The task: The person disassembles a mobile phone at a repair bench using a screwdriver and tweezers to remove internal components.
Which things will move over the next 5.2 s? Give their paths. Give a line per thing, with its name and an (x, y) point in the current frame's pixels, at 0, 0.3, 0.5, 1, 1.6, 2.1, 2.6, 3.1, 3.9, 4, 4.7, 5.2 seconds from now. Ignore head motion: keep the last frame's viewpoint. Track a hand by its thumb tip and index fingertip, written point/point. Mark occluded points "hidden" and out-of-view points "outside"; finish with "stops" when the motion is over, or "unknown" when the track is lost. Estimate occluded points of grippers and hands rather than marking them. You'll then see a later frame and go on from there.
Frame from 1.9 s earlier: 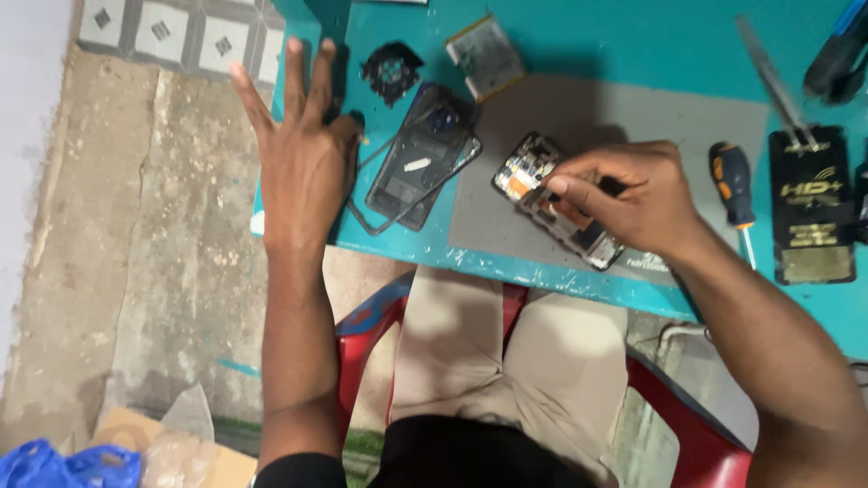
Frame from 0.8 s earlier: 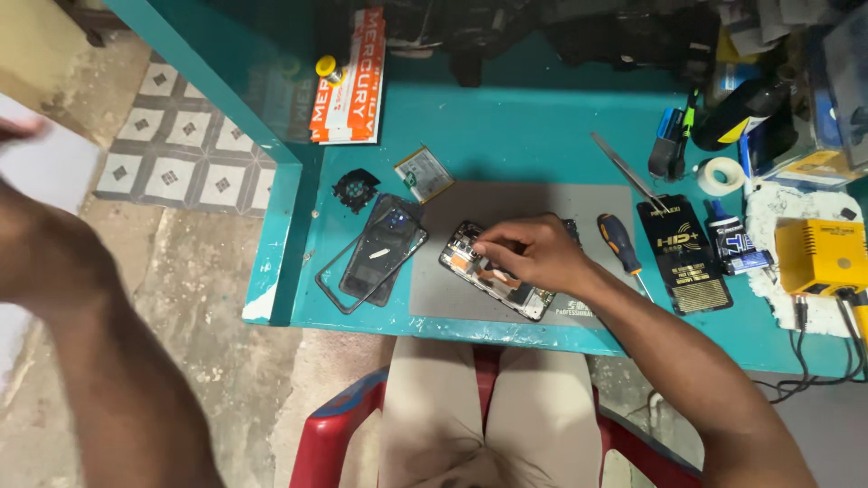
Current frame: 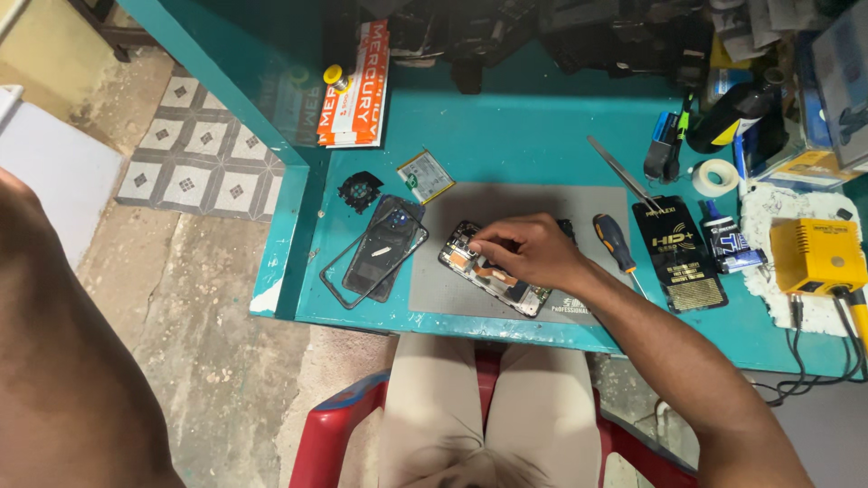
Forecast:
opened phone chassis with circuit board: (496, 270) (496, 270) (496, 270) (496, 270) (496, 270) (496, 270) (476, 263) (480, 240) (483, 277) (486, 281) (488, 282) (496, 284)
left hand: (156, 75)/(159, 70) (136, 81)/(143, 72) (131, 88)/(138, 77) (149, 114)/(161, 102) (313, 235)/(325, 230) (324, 236)/(332, 231) (415, 261)/(419, 241) (440, 264)/(431, 238) (445, 268)/(461, 274) (450, 272)/(461, 281) (459, 281)/(459, 292) (467, 293)/(468, 286)
right hand: (476, 249)/(475, 244) (481, 248)/(480, 244) (482, 249)/(480, 246) (480, 258)/(479, 254) (475, 252)/(474, 245) (477, 240)/(478, 235) (461, 288)/(453, 214) (462, 267)/(489, 179) (484, 242)/(481, 218) (486, 243)/(486, 223) (475, 270)/(479, 212) (459, 298)/(462, 234)

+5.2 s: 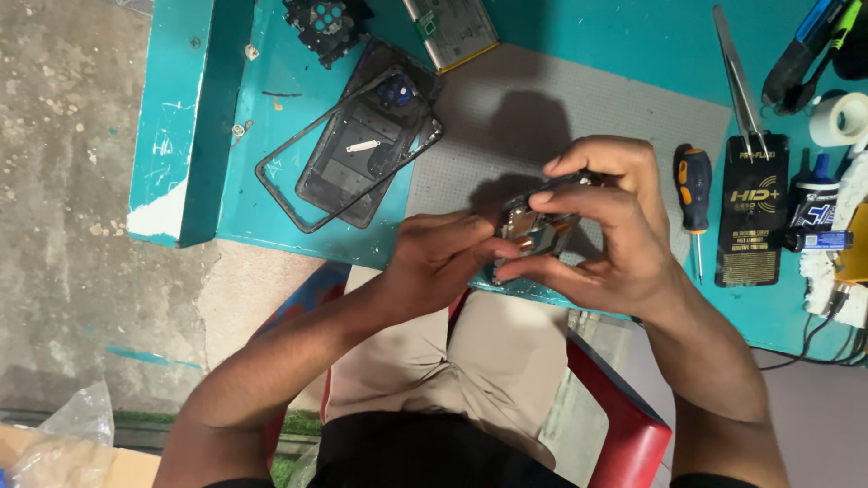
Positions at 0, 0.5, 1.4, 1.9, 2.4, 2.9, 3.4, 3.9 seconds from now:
left hand: (503, 252)/(508, 244) (509, 258)/(524, 221) (498, 226)/(513, 201) (514, 225)/(522, 194) (519, 227)/(514, 193) (515, 215)/(528, 183) (510, 207)/(514, 193) (504, 200)/(513, 184)
right hand: (497, 277)/(544, 195) (498, 281)/(556, 214) (497, 273)/(551, 199) (509, 271)/(556, 195) (505, 263)/(554, 194) (505, 242)/(548, 192) (512, 223)/(548, 174) (511, 230)/(547, 163)

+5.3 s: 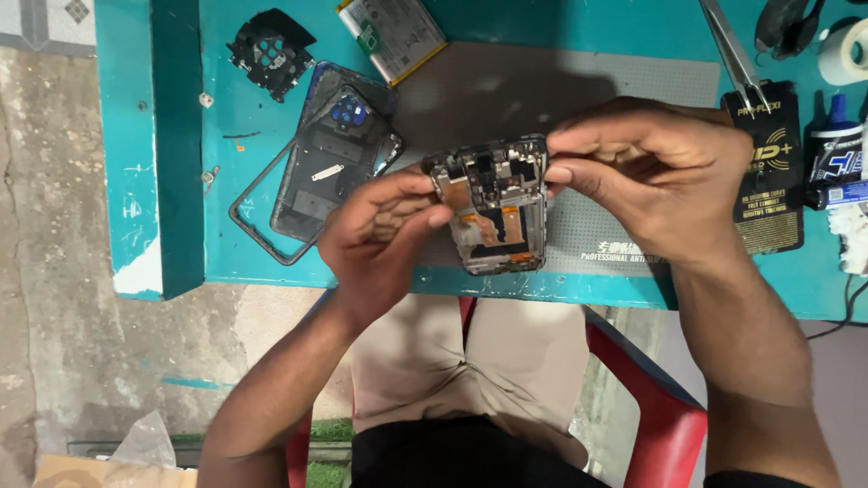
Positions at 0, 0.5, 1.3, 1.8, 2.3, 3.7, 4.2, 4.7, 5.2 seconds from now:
opened phone chassis with circuit board: (492, 206) (488, 196) (487, 177) (486, 174) (491, 168) (501, 157) (496, 229) (500, 220) (504, 219)
left hand: (432, 212)/(424, 183) (438, 199)/(428, 173) (443, 192)/(434, 150) (451, 190)/(443, 156) (450, 195)/(440, 157) (456, 214)/(452, 184) (467, 287)/(442, 174) (456, 281)/(442, 167) (454, 276)/(438, 161)
right hand: (557, 163)/(567, 139) (551, 144)/(554, 122) (546, 118)/(549, 98) (528, 139)/(538, 87) (470, 190)/(532, 75) (480, 210)/(540, 58) (482, 268)/(518, 165) (484, 264)/(523, 148) (486, 266)/(543, 146)

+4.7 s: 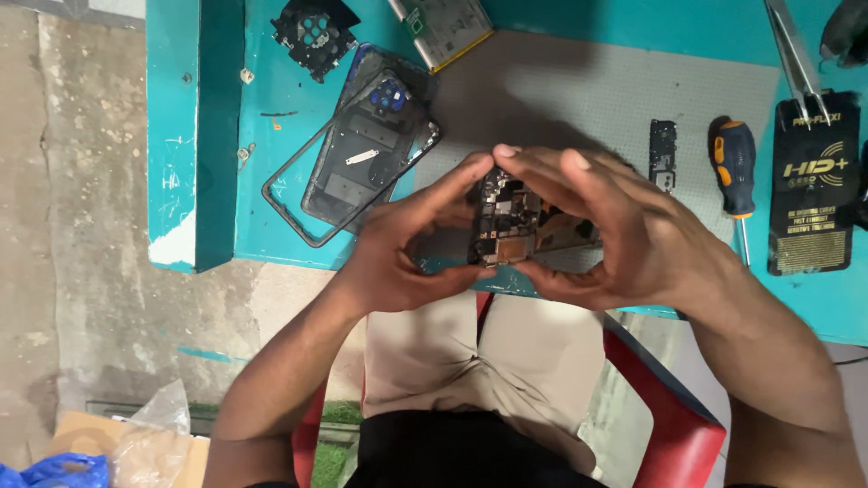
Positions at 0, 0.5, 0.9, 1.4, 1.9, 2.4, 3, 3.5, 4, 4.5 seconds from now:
opened phone chassis with circuit board: (536, 221) (540, 220) (545, 217) (548, 217) (546, 207) (544, 204) (545, 205) (545, 202) (546, 191) (548, 193)
left hand: (483, 279)/(478, 162) (481, 274)/(475, 156) (473, 266)/(477, 158) (475, 263)/(481, 158) (470, 248)/(480, 147) (474, 245)/(482, 142) (477, 244)/(482, 138) (472, 243)/(480, 136) (467, 234)/(471, 127) (465, 232)/(474, 131)
right hand: (514, 264)/(575, 150) (516, 266)/(598, 149) (515, 262)/(598, 153) (519, 264)/(583, 156) (511, 257)/(548, 156) (512, 251)/(543, 163) (519, 247)/(536, 158) (520, 245)/(533, 151) (549, 205)/(560, 121) (548, 177)/(544, 152)

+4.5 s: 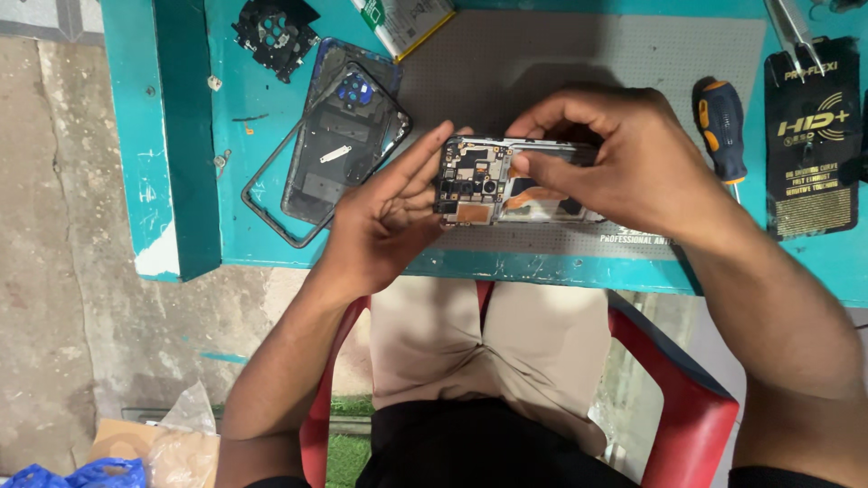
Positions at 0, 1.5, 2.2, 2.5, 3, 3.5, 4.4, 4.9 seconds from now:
opened phone chassis with circuit board: (522, 182) (535, 180) (529, 170) (529, 167) (527, 167) (530, 171) (532, 169) (538, 168)
metal tweezers: (792, 27) hidden (695, 137) (646, 174) (625, 172) (617, 188) (561, 213) (569, 211)
left hand: (443, 227)/(439, 124) (448, 218)/(459, 156) (447, 217)/(458, 148) (448, 210)/(461, 142) (446, 209)/(460, 143) (450, 211)/(464, 142) (451, 205)/(465, 142) (446, 208)/(449, 113)

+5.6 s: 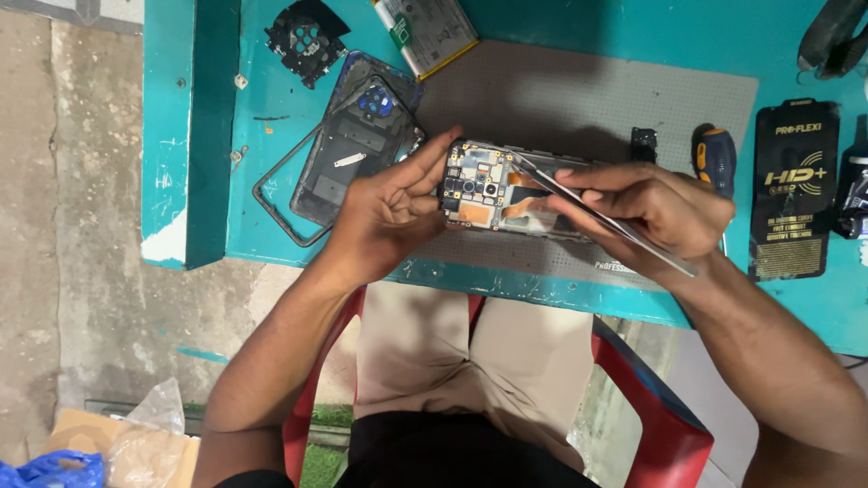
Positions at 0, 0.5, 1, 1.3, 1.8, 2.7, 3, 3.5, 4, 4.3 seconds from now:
opened phone chassis with circuit board: (526, 190) (533, 184) (532, 185) (538, 184) (528, 192) (521, 200) (513, 200) stops
metal tweezers: (606, 217) (625, 190) (632, 202) (638, 205) (623, 209) (612, 86) (597, 82) stops
dark blue and orange screwdriver: (716, 182) (716, 182) (716, 182) (716, 182) (716, 182) (731, 206) (735, 211) (752, 211) (483, 108) (470, 121)
left hand: (444, 223)/(454, 129) (454, 230)/(454, 129) (453, 230)/(457, 130) (455, 226)/(455, 126) (447, 217)/(447, 136) (449, 226)/(442, 149) (450, 224)/(436, 150) (449, 228)/(430, 149) (448, 233)/(438, 157) (453, 229)/(439, 181)
right hand: (560, 198)/(616, 211) (581, 192)/(613, 174) (638, 220)/(605, 193) (615, 217)/(603, 193) (601, 202)/(613, 209) (606, 162)/(610, 125) (698, 170)/(752, 136) (758, 170)/(842, 102) (512, 115)/(598, 7) (507, 136)/(586, 55)

